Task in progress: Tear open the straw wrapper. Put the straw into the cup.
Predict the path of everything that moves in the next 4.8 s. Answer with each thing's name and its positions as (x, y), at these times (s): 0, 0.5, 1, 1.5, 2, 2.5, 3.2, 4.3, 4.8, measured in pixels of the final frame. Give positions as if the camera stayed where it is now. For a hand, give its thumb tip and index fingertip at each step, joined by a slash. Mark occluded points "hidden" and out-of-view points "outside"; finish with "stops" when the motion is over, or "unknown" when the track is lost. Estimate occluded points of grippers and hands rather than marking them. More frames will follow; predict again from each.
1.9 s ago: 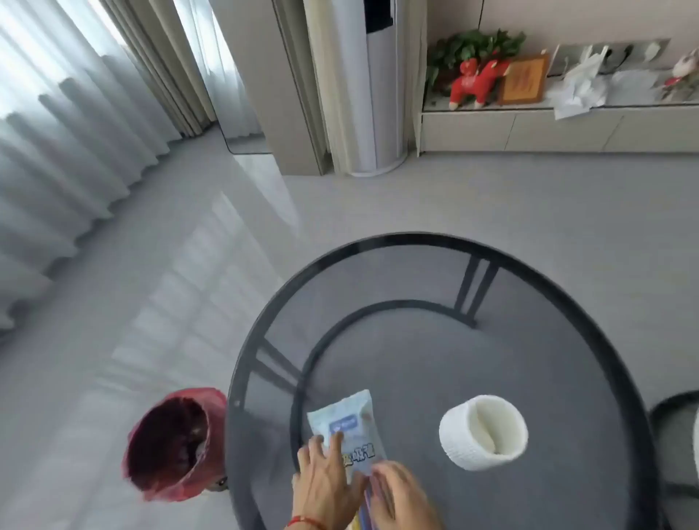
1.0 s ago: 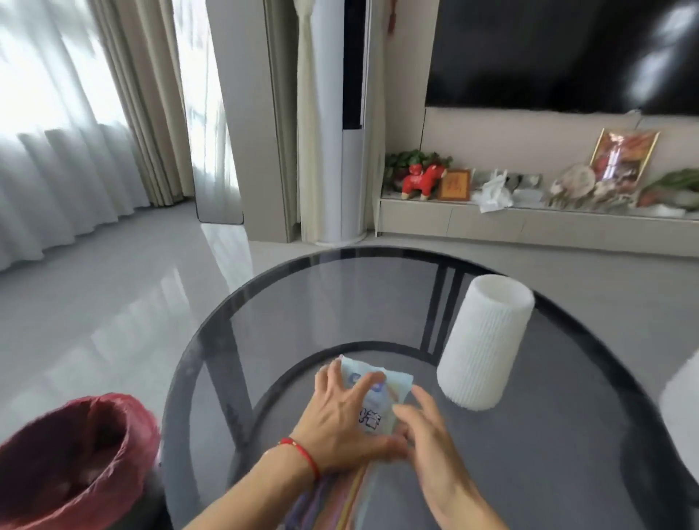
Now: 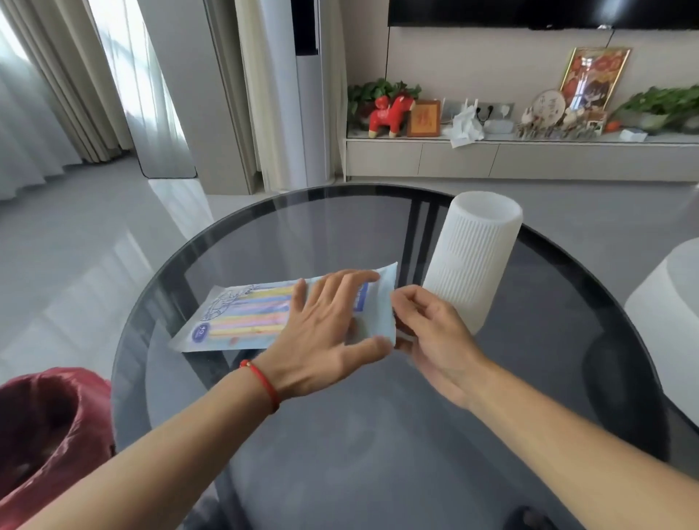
light blue plastic straw package: (286, 314) (274, 312) (273, 322) (279, 323) (266, 317) (267, 321) (253, 320) (225, 325) (222, 330)
bunch of yellow, purple, red and teal straws: hidden hidden hidden hidden hidden hidden (369, 323) (419, 290) (513, 268)
left hand: (387, 333)/(379, 282) (382, 308)/(346, 285) (367, 323)/(354, 333) (364, 331)/(353, 345) (341, 313)/(336, 322) (355, 405)/(365, 300) (331, 347)/(335, 289) (320, 330)/(315, 300) (306, 347)/(310, 314)
right hand: (392, 295)/(380, 306) (373, 301)/(362, 309) (364, 313)/(354, 335) (372, 328)/(366, 349) (372, 340)/(393, 351) (380, 317)/(377, 312) (384, 320)/(381, 312) (467, 269)/(463, 268) (518, 243)/(497, 259)

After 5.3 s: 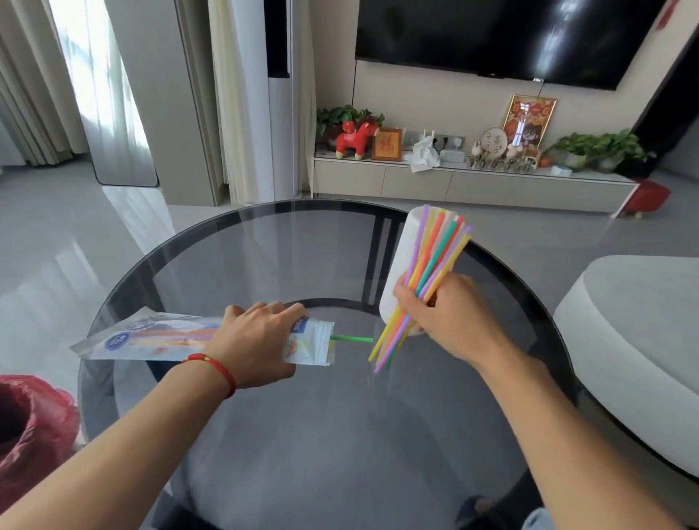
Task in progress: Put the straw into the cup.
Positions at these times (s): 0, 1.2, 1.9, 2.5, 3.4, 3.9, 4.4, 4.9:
light blue plastic straw package: (210, 337) (218, 333) (215, 315) (210, 278) (215, 326) (205, 328) (208, 342) (199, 351)
bunch of yellow, purple, red and teal straws: (421, 284) (522, 164) (450, 216) stops
bunch of blue, green, yellow and pink straws: hidden hidden hidden (356, 350) (351, 317) (350, 312) (391, 315) (488, 250)
left hand: (293, 362)/(302, 321) (309, 352)/(316, 306) (298, 343)/(309, 301) (285, 347)/(333, 295) (276, 364)/(303, 297) (330, 329)/(323, 316) (340, 337)/(327, 338) (338, 355)/(335, 348)
right hand: (399, 281)/(419, 312) (473, 178)/(468, 202) (379, 292)/(368, 305) (353, 329)/(338, 336) (379, 310)/(379, 306) (409, 286)/(410, 289) (357, 300)/(356, 313) (446, 255)/(439, 275)

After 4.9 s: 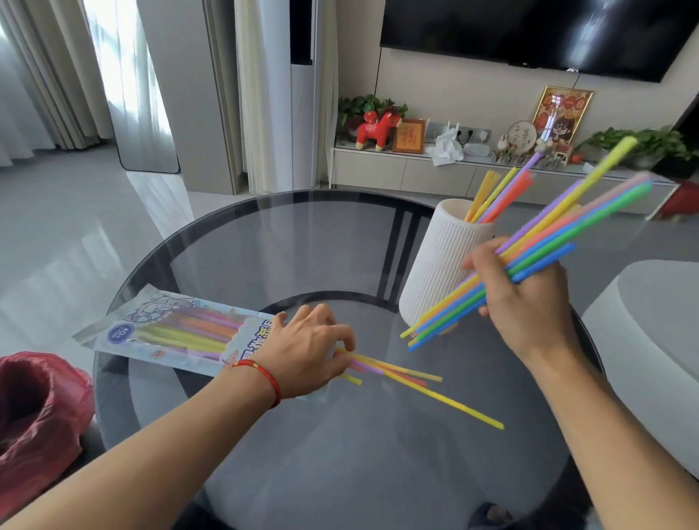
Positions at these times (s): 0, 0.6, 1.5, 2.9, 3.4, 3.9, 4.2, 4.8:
light blue plastic straw package: (213, 341) (218, 343) (220, 344) (234, 339) (235, 338) (216, 338) (212, 339) (184, 349)
bunch of blue, green, yellow and pink straws: (524, 249) (466, 287) (540, 151) (474, 207) stops
bunch of orange-red, purple and yellow straws: (377, 368) (377, 368) (377, 368) (372, 365) (361, 365) (376, 362) (394, 340) (379, 320)
left hand: (355, 352)/(351, 345) (360, 352)/(356, 347) (357, 324)/(361, 307) (339, 413)/(360, 318) (343, 406)/(359, 313) (363, 379)/(364, 340) (358, 338)/(346, 337) (345, 326)/(329, 332)
right hand: (478, 253)/(468, 274) (424, 301)/(435, 321) (487, 148)/(495, 175) (392, 364)/(386, 357) (345, 361)/(372, 367) (394, 366)/(398, 392) (457, 301)/(416, 365) (427, 341)/(406, 333)

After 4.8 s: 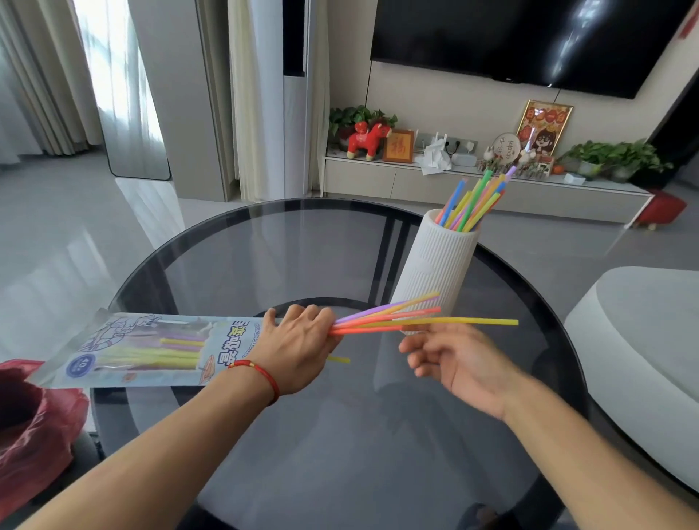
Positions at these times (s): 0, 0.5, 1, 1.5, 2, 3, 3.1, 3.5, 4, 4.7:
light blue plastic straw package: (186, 352) (193, 360) (197, 358) (197, 358) (197, 358) (197, 358) (197, 358) (197, 358) (197, 358) (215, 350)
bunch of orange-red, purple and yellow straws: (371, 322) (435, 304) (442, 260) (442, 289) (423, 286) (623, 207) (628, 192) (519, 178) (467, 218) (467, 218)
left hand: (338, 330)/(323, 336) (351, 359)/(345, 333) (351, 359)/(346, 330) (356, 344)/(357, 332) (383, 354)/(384, 315) (347, 321)/(347, 287) (347, 321)/(348, 290) (348, 320)/(351, 291) (353, 328)/(354, 294) (310, 397)/(330, 323)
right hand: (417, 343)/(396, 336) (415, 292)/(401, 309) (422, 252)/(440, 286) (403, 305)/(398, 323) (390, 315)/(392, 336) (572, 175)/(537, 194) (567, 168)/(532, 191) (484, 158)/(482, 192) (537, 174)/(510, 174) (353, 366)/(358, 368)

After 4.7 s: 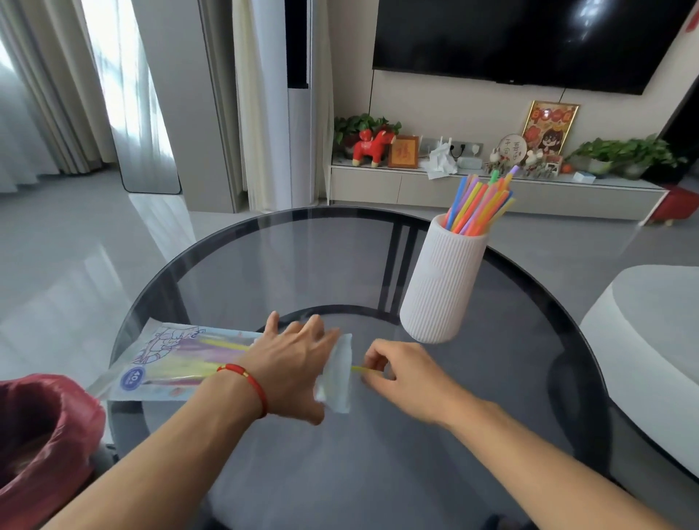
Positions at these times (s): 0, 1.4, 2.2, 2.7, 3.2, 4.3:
light blue plastic straw package: (227, 361) (244, 346) (238, 349) (242, 352) (234, 356) (224, 363)
bunch of yellow, purple and green straws: hidden (378, 353) (375, 334) (391, 335) (392, 320) (463, 258)
left hand: (322, 406)/(341, 331) (319, 381)/(354, 304) (307, 386)/(354, 306) (380, 354)/(372, 324) (366, 334)/(351, 332) (363, 358)/(366, 345)
right hand: (364, 374)/(370, 375) (369, 347)/(367, 345) (421, 322)/(419, 322) (452, 316)/(449, 315) (420, 317)/(408, 327) (423, 279)/(428, 287)

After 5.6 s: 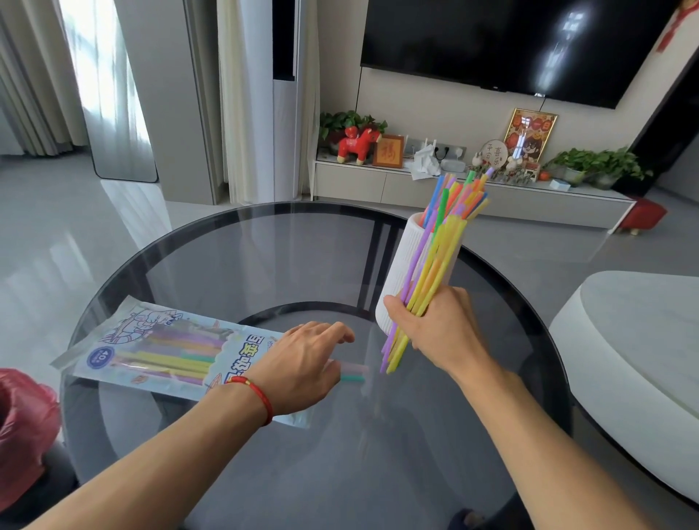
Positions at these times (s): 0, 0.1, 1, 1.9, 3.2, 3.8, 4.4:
light blue plastic straw package: (191, 357) (191, 357) (191, 357) (191, 357) (210, 310) (200, 326) (194, 352)
bunch of yellow, purple and green straws: (424, 282) (418, 291) (582, 216) (450, 215) (448, 221) stops
bunch of pink, teal and yellow straws: (352, 374) (352, 374) (352, 374) (352, 374) (344, 363) (338, 342) (368, 323)
left hand: (341, 353)/(352, 334) (341, 354)/(352, 335) (341, 345)/(355, 323) (339, 339)/(355, 319) (301, 388)/(339, 311) (298, 377)/(320, 299) (337, 338)/(325, 336)
right hand: (390, 293)/(419, 329) (390, 299)/(420, 331) (521, 197)/(498, 216) (464, 160)/(466, 168) (350, 337)/(333, 356) (370, 333)/(368, 335) (433, 285)/(422, 297)

